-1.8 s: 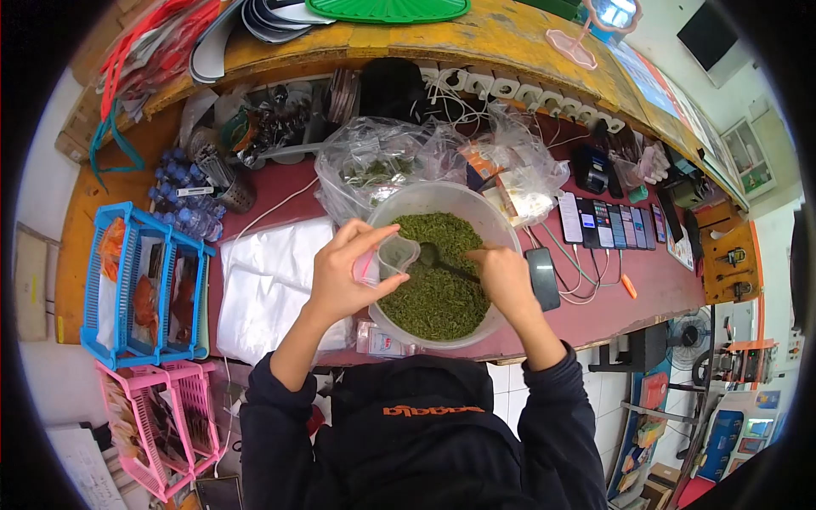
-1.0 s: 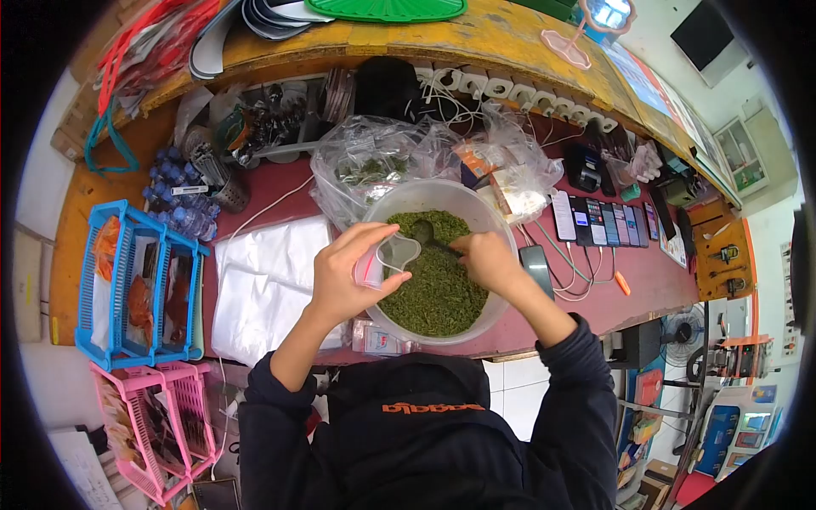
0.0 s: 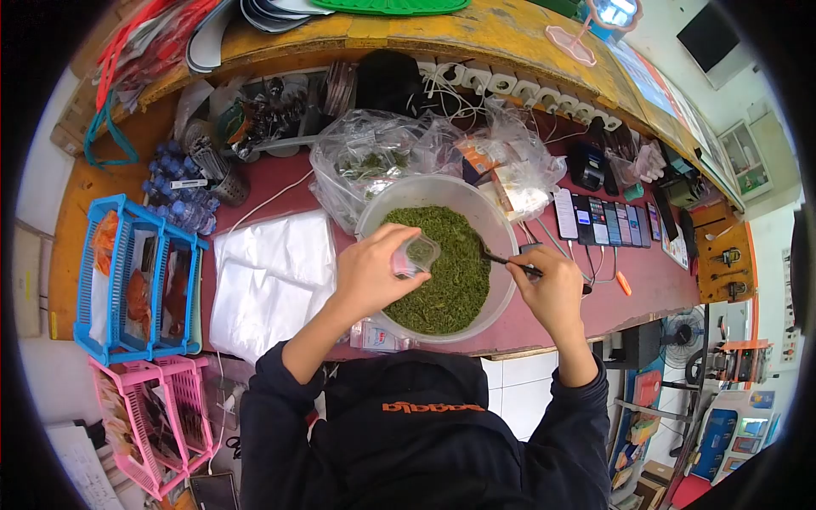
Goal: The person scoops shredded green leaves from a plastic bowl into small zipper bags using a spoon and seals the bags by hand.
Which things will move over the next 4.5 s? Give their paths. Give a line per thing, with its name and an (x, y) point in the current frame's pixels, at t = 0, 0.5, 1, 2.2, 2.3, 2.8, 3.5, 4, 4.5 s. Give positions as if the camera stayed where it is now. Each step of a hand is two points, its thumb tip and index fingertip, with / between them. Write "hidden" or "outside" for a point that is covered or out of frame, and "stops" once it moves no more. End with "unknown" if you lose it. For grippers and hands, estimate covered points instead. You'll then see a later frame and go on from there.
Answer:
black long-handled spoon: (513, 264) (512, 277) hidden (463, 285) (463, 285) (463, 285) hidden hidden (467, 266)
bunch of empty pink-edged zipper bags: (400, 264) (414, 260) (387, 257) (365, 147) (375, 144) (411, 258) (420, 304) (426, 285) (362, 258)
small clear zipper bag: (422, 252) (426, 244) (432, 273) (391, 160) (398, 141) hidden hidden hidden hidden
small clear zipper bag: hidden hidden hidden hidden hidden (444, 248) (437, 269) (448, 276) (396, 248)
left hand: (426, 276)/(417, 231) (432, 269)/(418, 227) (423, 260)/(424, 258) (399, 142)/(395, 137) (401, 140)/(391, 123) (438, 242)/(451, 245) (440, 294)/(425, 296) (447, 293)/(445, 263) (403, 273)/(391, 218)
right hand: (512, 268)/(516, 264) (519, 272)/(523, 264) (455, 266)/(456, 263) (466, 241)/(471, 246) (460, 249)/(467, 248) (466, 248)/(467, 239) (466, 269)/(477, 278) (464, 298)/(461, 277) (473, 271)/(470, 273)

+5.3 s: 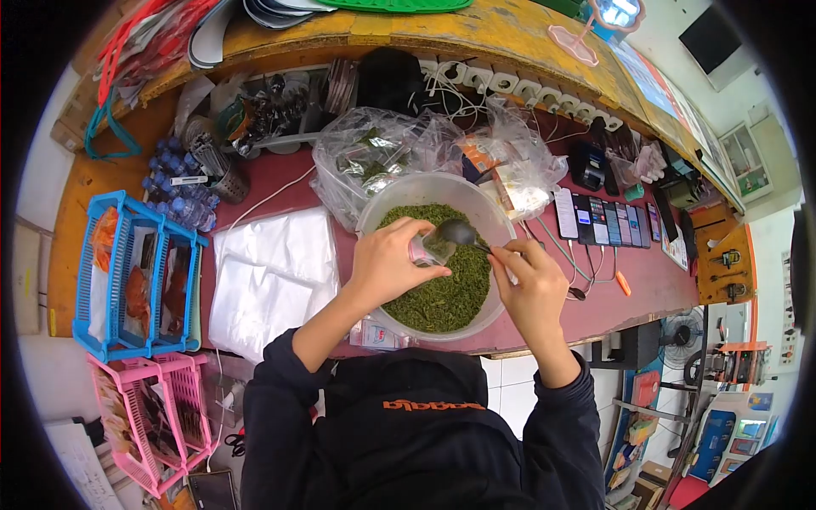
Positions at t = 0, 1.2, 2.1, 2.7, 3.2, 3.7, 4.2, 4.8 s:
black long-handled spoon: (502, 258) hidden hidden (450, 280) hidden hidden hidden (458, 291)
bunch of empty pink-edged zipper bags: (417, 252) (400, 262) (378, 274) (423, 259) (415, 285) (411, 288) (419, 286) (358, 259)
small clear zipper bag: (436, 247) (437, 278) (432, 285) hidden hidden hidden hidden hidden
small clear zipper bag: hidden hidden hidden (444, 257) (432, 255) (443, 270) (445, 272) (393, 240)
left hand: (446, 273)/(429, 230) (431, 262)/(434, 256) (415, 266)/(416, 264) (455, 248)/(461, 238) (448, 283)/(441, 280) (441, 284)/(425, 276) (445, 288)/(450, 255) (399, 263)/(383, 214)
right hand: (496, 256)/(498, 250) (459, 277)/(461, 273) (457, 289)/(462, 287) (457, 259)/(469, 252) (448, 284)/(462, 285) (465, 281)/(475, 284) (463, 276)/(464, 255) (457, 293)/(456, 291)

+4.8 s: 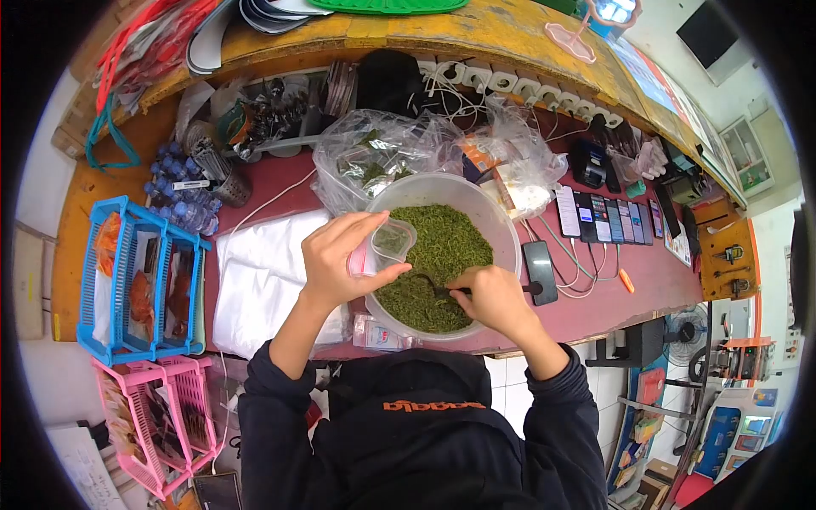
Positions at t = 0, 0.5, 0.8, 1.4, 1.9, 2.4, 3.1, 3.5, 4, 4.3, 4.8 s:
black long-handled spoon: (459, 291) (511, 268) (497, 269) (458, 273) (458, 273) (458, 273) (458, 273) (458, 273) (461, 268) stops
bunch of empty pink-edged zipper bags: (358, 260) (387, 261) (416, 262) (395, 268) (406, 281) (347, 153) (408, 280) (428, 296) (410, 286) (427, 283) (367, 260)
small clear zipper bag: (393, 241) (414, 248) (433, 258) (435, 277) (445, 291) (371, 156) hidden hidden hidden hidden hidden
small clear zipper bag: hidden hidden hidden hidden hidden hidden (442, 261) (455, 257) (447, 271) (455, 276) (410, 245)
left hand: (399, 264)/(382, 216) (418, 268)/(406, 225) (448, 274)/(433, 234) (425, 273)/(421, 251) (443, 280)/(442, 275) (375, 149)/(359, 126) (443, 274)/(434, 275) (458, 288)/(449, 287) (436, 280)/(417, 283) (444, 280)/(444, 246) (407, 271)/(394, 237)
right hand: (458, 292)/(457, 291) (497, 269)/(499, 262) (493, 267)/(494, 263) (455, 279)/(449, 266) (451, 281)/(456, 280) (472, 271)/(474, 267) (462, 272)/(469, 273) (447, 293)/(461, 294) (469, 285)/(480, 290) (470, 300)/(467, 282) (464, 271)/(463, 265)

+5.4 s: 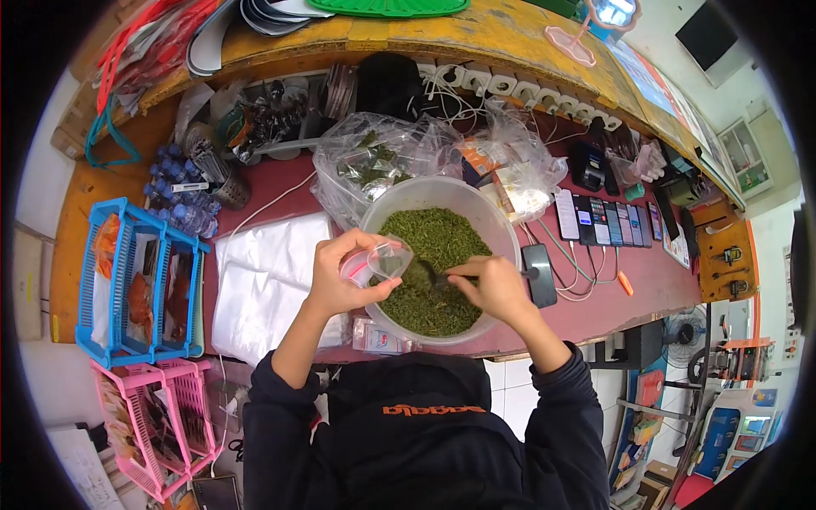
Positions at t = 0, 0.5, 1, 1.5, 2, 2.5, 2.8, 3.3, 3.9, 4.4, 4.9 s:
black long-handled spoon: (460, 278) (524, 256) (510, 294) (467, 285) (467, 285) (467, 285) (467, 285) (467, 285) (472, 273) (474, 268) (477, 289)
bunch of empty pink-edged zipper bags: (356, 268) (412, 254) (424, 259) (388, 248) (379, 266) (409, 260) (418, 275) (427, 299) (428, 288) (374, 261) (372, 258)
small clear zipper bag: (390, 260) (441, 248) (439, 243) (439, 266) (436, 283) hidden hidden hidden hidden hidden hidden
small clear zipper bag: hidden hidden hidden hidden hidden hidden (444, 270) (460, 304) (454, 281) (405, 254) (402, 250)
left hand: (395, 283)/(378, 256) (441, 273)/(439, 220) (443, 270)/(434, 222) (420, 248)/(426, 246) (410, 255)/(415, 253) (439, 238)/(449, 233) (441, 253)/(458, 248) (457, 293)/(448, 298) (448, 293)/(454, 254) (409, 271)/(402, 231) (407, 269)/(402, 229)
right hand: (453, 283)/(452, 278) (513, 254)/(513, 243) (477, 271)/(481, 262) (465, 262)/(464, 260) (475, 287)/(480, 289) (453, 265)/(459, 254) (468, 262)/(469, 257) (456, 293)/(465, 307) (474, 300)/(471, 280) (472, 273)/(471, 269) (471, 293)/(475, 288)

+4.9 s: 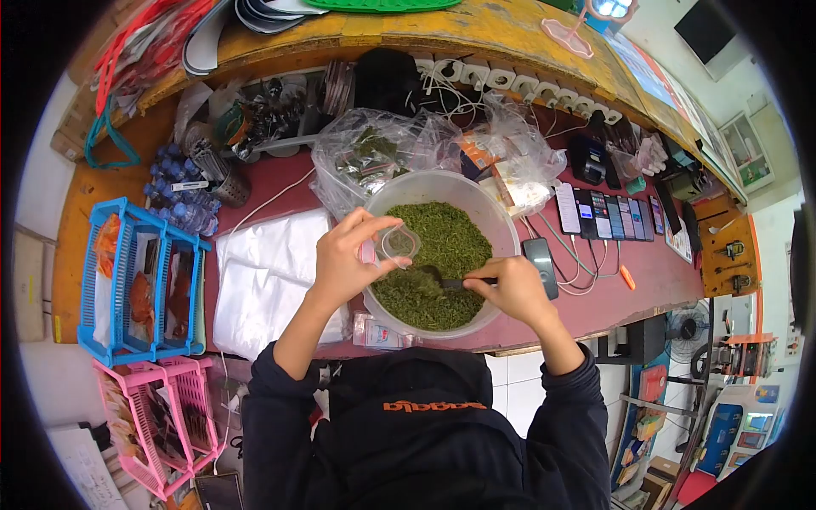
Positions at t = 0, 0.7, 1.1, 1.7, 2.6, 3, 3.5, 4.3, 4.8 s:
black long-handled spoon: (474, 282) (515, 243) (471, 274) (471, 274) (471, 274) (471, 274) hidden hidden (459, 256)
bunch of empty pink-edged zipper bags: (369, 251) (415, 241) (418, 259) (400, 261) (392, 223) (419, 282) (422, 291) (434, 290) (338, 248)
small clear zipper bag: (399, 244) (436, 234) (438, 239) (452, 270) hidden hidden hidden hidden hidden
small clear zipper bag: hidden hidden hidden hidden hidden (435, 270) (440, 249) (453, 275) (374, 236)
left hand: (405, 263)/(399, 222) (447, 254)/(430, 215) (435, 259)/(424, 213) (435, 259)/(439, 255) (422, 207)/(422, 186) (444, 255)/(463, 248) (454, 283)/(452, 280) (458, 297)/(460, 255) (391, 257)/(370, 205)
right hand: (469, 286)/(474, 281) (514, 249)/(522, 241) (458, 254)/(460, 246) (474, 269)/(479, 275) (448, 273)/(464, 223) (451, 266)/(457, 258) (453, 291)/(462, 293) (466, 295)/(464, 273) (452, 256)/(449, 252)

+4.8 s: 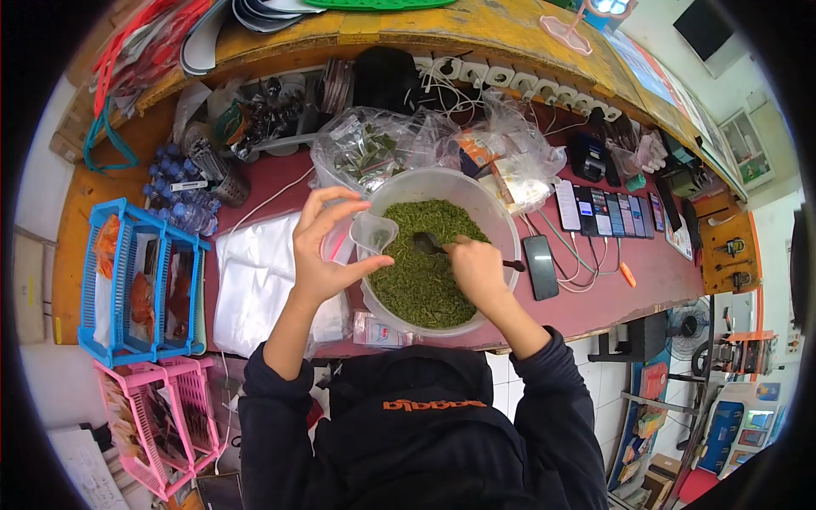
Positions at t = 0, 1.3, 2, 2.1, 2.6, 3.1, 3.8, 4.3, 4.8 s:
black long-handled spoon: (459, 254) (466, 259) (466, 259) (466, 259) (466, 259) (466, 259) (466, 259) (466, 259) (434, 273)
bunch of empty pink-edged zipper bags: (337, 246) (425, 272) (408, 274) (403, 279) (360, 157) (410, 260) (415, 296) (428, 286) (347, 254)
small clear zipper bag: (372, 233) (435, 248) (450, 277) (446, 282) (379, 155) hidden hidden hidden hidden
small clear zipper bag: hidden hidden hidden hidden hidden (445, 260) (444, 265) (449, 274) (382, 234)
left hand: (390, 255)/(368, 202) (445, 269)/(427, 223) (440, 272)/(440, 268) (434, 272)/(436, 269) (388, 160)/(370, 130) (431, 238)/(444, 232) (438, 281)/(422, 280) (451, 294)/(457, 251) (388, 260)/(374, 211)
right hand: (452, 254)/(448, 249) (448, 268)/(450, 254) (449, 276)/(453, 272) (448, 278)/(453, 276) (477, 262)/(486, 255) (482, 245)/(481, 240) (466, 273)/(478, 277) (454, 287)/(453, 265) (447, 282)/(437, 273)

